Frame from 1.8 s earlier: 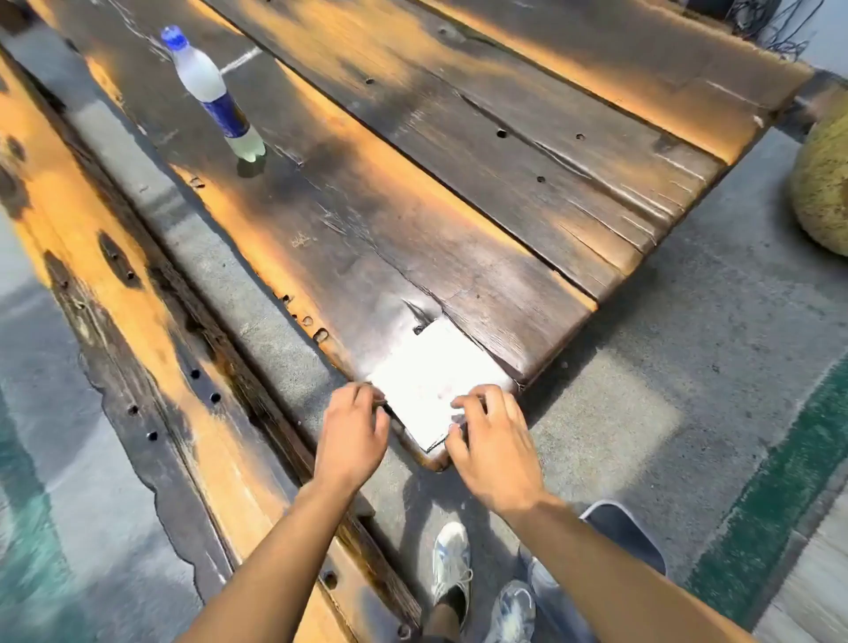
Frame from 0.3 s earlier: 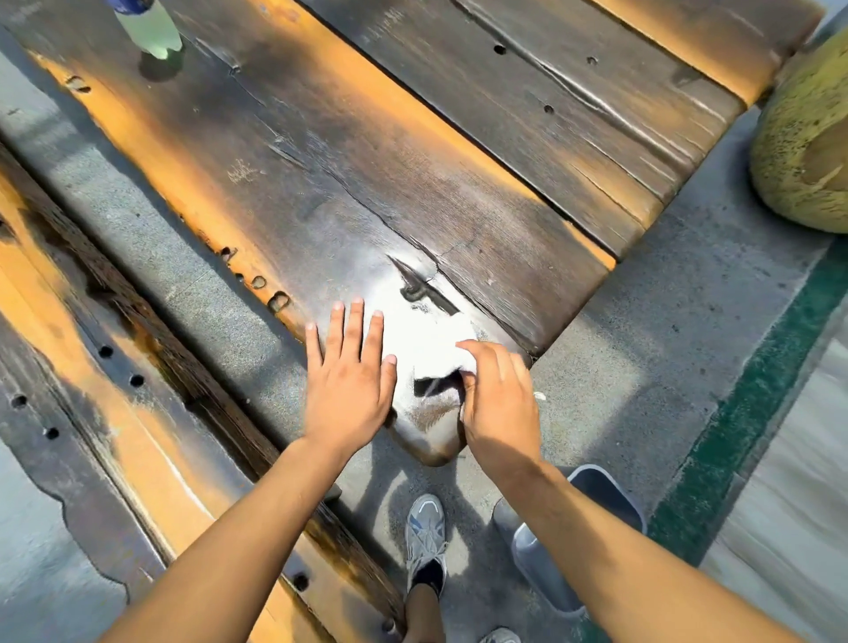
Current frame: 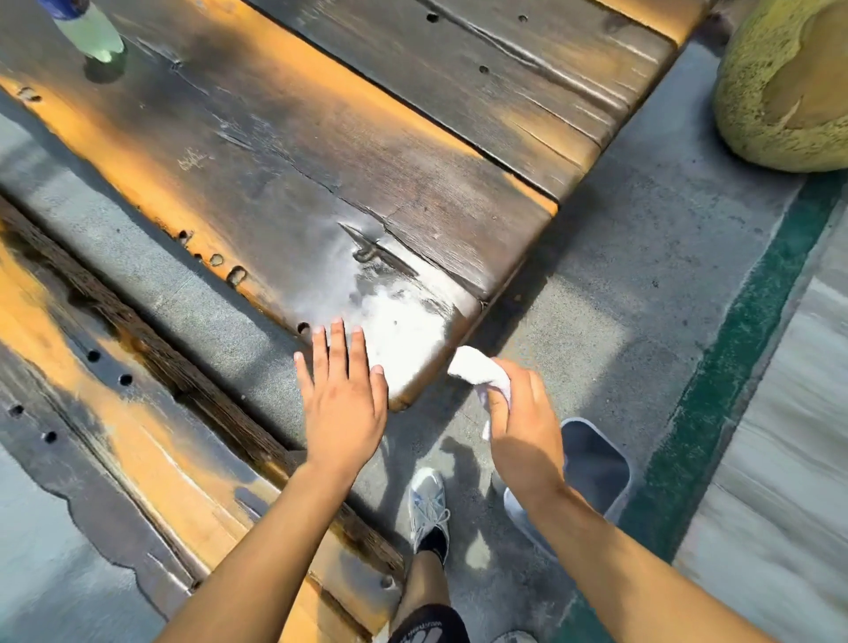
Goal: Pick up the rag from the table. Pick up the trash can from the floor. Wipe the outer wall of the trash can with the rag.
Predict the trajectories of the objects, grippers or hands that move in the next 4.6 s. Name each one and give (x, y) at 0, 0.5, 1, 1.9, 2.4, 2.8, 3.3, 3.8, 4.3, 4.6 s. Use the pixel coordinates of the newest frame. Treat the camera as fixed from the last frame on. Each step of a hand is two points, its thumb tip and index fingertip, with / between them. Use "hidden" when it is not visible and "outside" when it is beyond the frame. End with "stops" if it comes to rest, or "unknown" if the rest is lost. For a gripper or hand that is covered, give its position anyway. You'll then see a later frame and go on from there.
white rag: (482, 375) (630, 601) outside outside (594, 570) (590, 531) (553, 540) (539, 535) (546, 552) (560, 570)
gray plastic trash can: (576, 480) (576, 480) (576, 480) (571, 487) (560, 476) (543, 466) (527, 498) (540, 505) stops
left hand: (375, 367)/(352, 332) (515, 611)/(491, 576) outside/(553, 640) (601, 566)/(577, 556) (591, 535)/(580, 548) (571, 510)/(553, 507) (539, 509)/(537, 510) (554, 506)/(543, 522) (540, 503)/(538, 520) (541, 505)/(539, 517)
right hand: (494, 392)/(490, 365) (638, 605)/(629, 590) outside (618, 641)/(609, 629) (611, 568)/(607, 549) (598, 537)/(596, 521) (553, 542)/(550, 527) (531, 533)/(531, 526) (540, 554)/(540, 548) (553, 571)/(552, 568)

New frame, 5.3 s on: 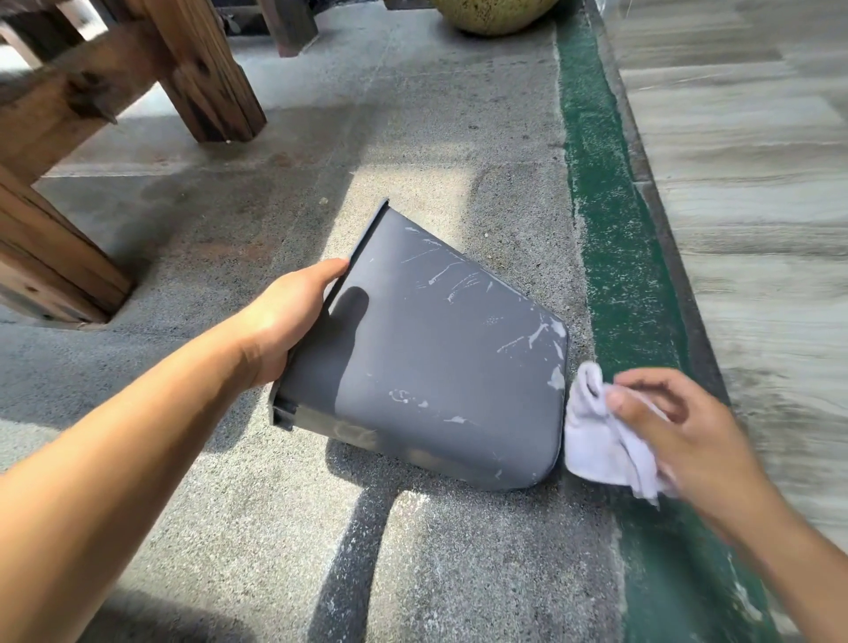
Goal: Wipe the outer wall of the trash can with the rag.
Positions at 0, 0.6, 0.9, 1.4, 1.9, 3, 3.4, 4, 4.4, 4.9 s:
white rag: (610, 437) (476, 383) (462, 389) (462, 394) (404, 294) (551, 416) (666, 456) (456, 279) (452, 292) (582, 384)
gray plastic trash can: (421, 355) (420, 353) (419, 350) (417, 352) (422, 378) (430, 386) (433, 381) (457, 402) (454, 393) (445, 392)
left hand: (351, 256)/(376, 296) (354, 257)/(378, 303) (356, 252)/(376, 307) (353, 247)/(362, 310) (350, 251)/(350, 315) (360, 277)/(332, 349) (369, 273)/(382, 320) (389, 253)/(395, 282) (411, 247)/(429, 274) (404, 243)/(404, 279)
right hand: (603, 396)/(600, 381) (497, 373)/(485, 324) (473, 415)/(456, 368) (463, 398)/(468, 359) (393, 269)/(388, 250) (524, 416)/(540, 392) (635, 425)/(641, 394) (421, 241)/(423, 224) (419, 271)/(428, 253) (544, 365)/(548, 345)

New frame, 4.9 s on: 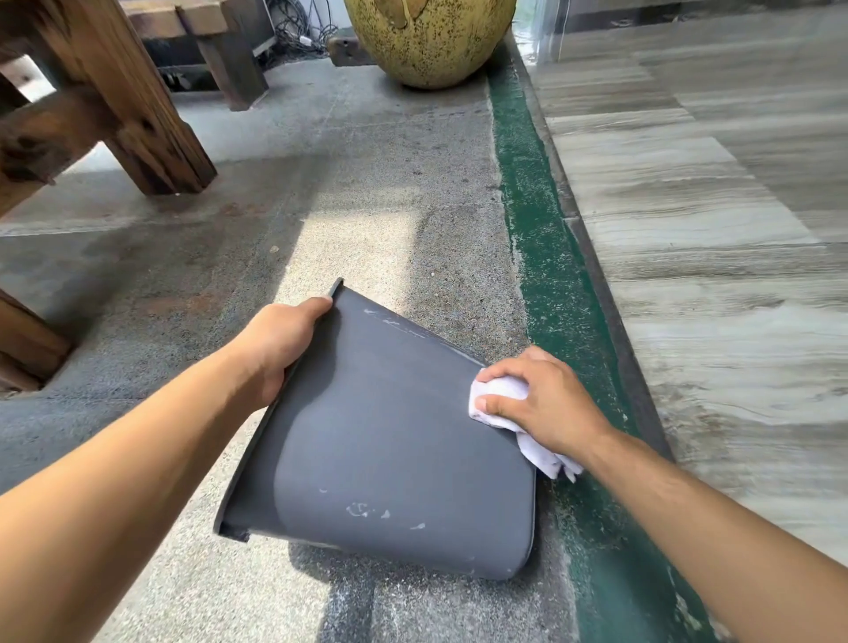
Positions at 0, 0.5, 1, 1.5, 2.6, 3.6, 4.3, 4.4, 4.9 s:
white rag: (511, 418) (575, 422) (374, 336) (475, 400) (450, 311) (516, 411) (496, 362) (411, 334) (366, 371)
gray plastic trash can: (384, 437) (387, 450) (385, 477) (373, 479) (361, 410) (349, 411) (344, 416) (343, 421) (340, 426)
left hand: (336, 298)/(339, 330) (342, 293)/(352, 330) (342, 277)/(367, 317) (329, 278)/(344, 328) (268, 261)/(291, 319) (279, 280)/(286, 298) (245, 276)/(266, 291) (242, 261)/(262, 290) (252, 285)/(264, 306)
right hand: (476, 403)/(480, 382) (534, 402)/(530, 385) (333, 318)/(330, 301) (445, 393)/(449, 376) (400, 258)/(404, 244) (472, 393)/(471, 382) (436, 319)/(435, 310) (354, 293)/(357, 286) (319, 352)/(323, 344)

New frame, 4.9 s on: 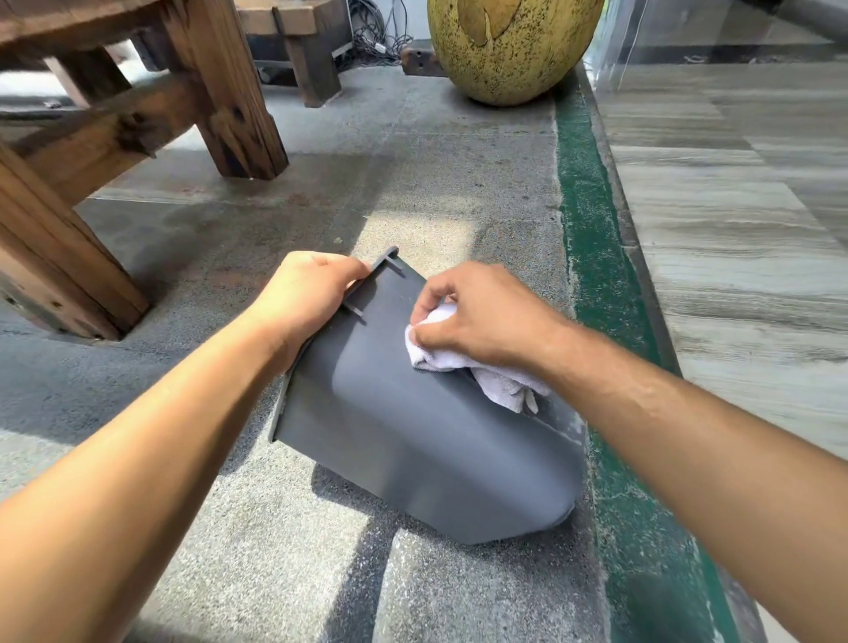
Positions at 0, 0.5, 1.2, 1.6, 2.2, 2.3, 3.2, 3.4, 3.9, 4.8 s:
white rag: (464, 361) (627, 473) (454, 307) (490, 360) (631, 460) (599, 413) (406, 322) (432, 344) (559, 445) (531, 414)
gray plastic trash can: (427, 408) (421, 402) (433, 409) (425, 409) (416, 410) (416, 414) (423, 428) (428, 436) (411, 442) (388, 467)
left hand: (369, 270)/(372, 290) (363, 272)/(365, 291) (377, 274)/(374, 296) (361, 271)/(355, 295) (354, 265)/(356, 296) (361, 258)/(363, 290) (376, 254)/(374, 304) (380, 263)/(367, 316) (366, 280)/(360, 327) (365, 294)/(361, 338)
right hand: (425, 338)/(427, 331) (581, 447)/(581, 440) (424, 275)/(413, 273) (465, 338)/(459, 336) (591, 426)/(576, 420) (571, 383)/(558, 367) (392, 294)/(398, 264) (421, 314)/(418, 277) (542, 419)/(511, 399) (504, 355)/(503, 377)

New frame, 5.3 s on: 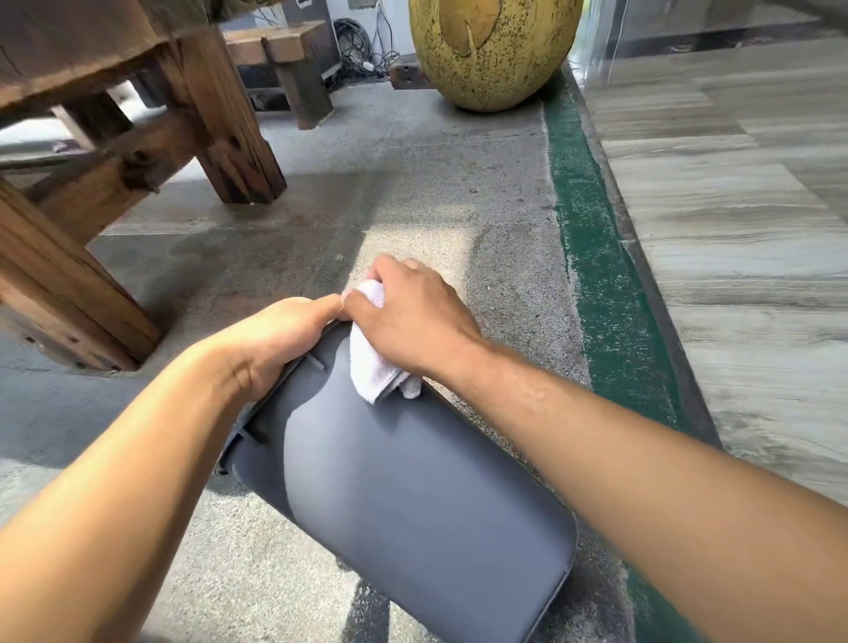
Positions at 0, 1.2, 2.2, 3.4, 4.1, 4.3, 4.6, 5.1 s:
white rag: (375, 347) (570, 468) (456, 444) (340, 430) (549, 516) (565, 496) (403, 431) (398, 383)
gray plastic trash can: (404, 484) (400, 421) (388, 408) (409, 410) (416, 422) stops
left hand: (359, 315)/(364, 346) (340, 307)/(346, 335) (326, 328)/(337, 347) (340, 364)/(343, 368) (353, 352)/(360, 367) (355, 345)/(363, 362) (348, 338)/(348, 361) (361, 348)/(374, 342)
right hand: (349, 284)/(369, 287) (568, 419)/(562, 427) (443, 418)/(449, 408) (328, 394)/(343, 377) (541, 484)/(546, 473) (551, 455)/(553, 442) (387, 410)/(392, 388) (397, 352)/(403, 339)

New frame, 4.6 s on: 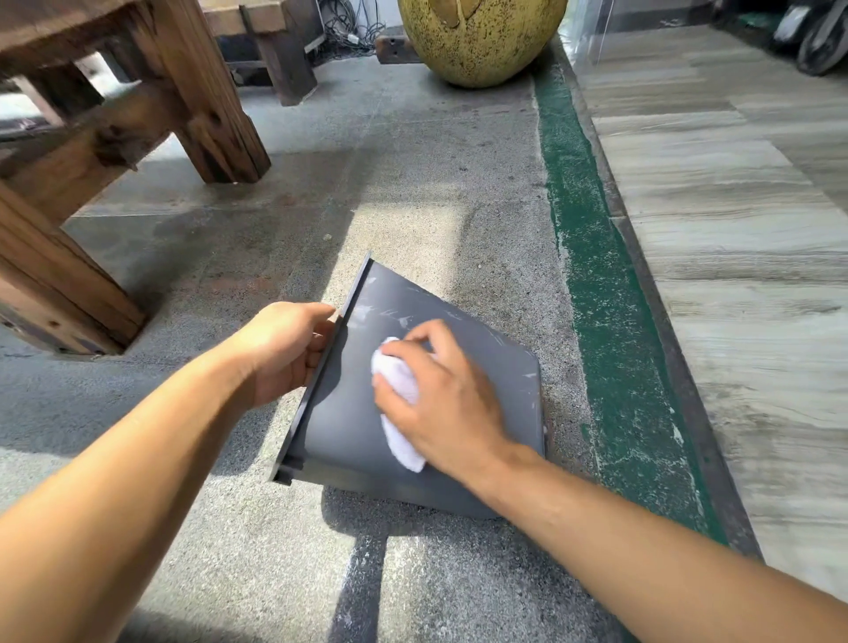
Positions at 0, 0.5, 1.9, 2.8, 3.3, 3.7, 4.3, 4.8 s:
white rag: (396, 402) (391, 356) (388, 340) (524, 417) (343, 384) (425, 374) (542, 442) (400, 367)
gray plastic trash can: (411, 398) (412, 400) (425, 419) (402, 443) (411, 462) (400, 419) (386, 408) (407, 379)
left hand: (339, 311)/(339, 333) (352, 322)/(365, 316) (361, 308)/(387, 310) (320, 287)/(355, 326) (352, 278)/(362, 311) (324, 261)/(325, 300) (281, 280)/(293, 308) (314, 261)/(349, 296)
right hand: (380, 381)/(385, 359) (389, 325)/(394, 312) (382, 304)/(389, 287) (516, 387)/(520, 368) (338, 360)/(346, 328) (431, 344)/(437, 320) (553, 400)/(556, 381) (394, 343)/(400, 307)

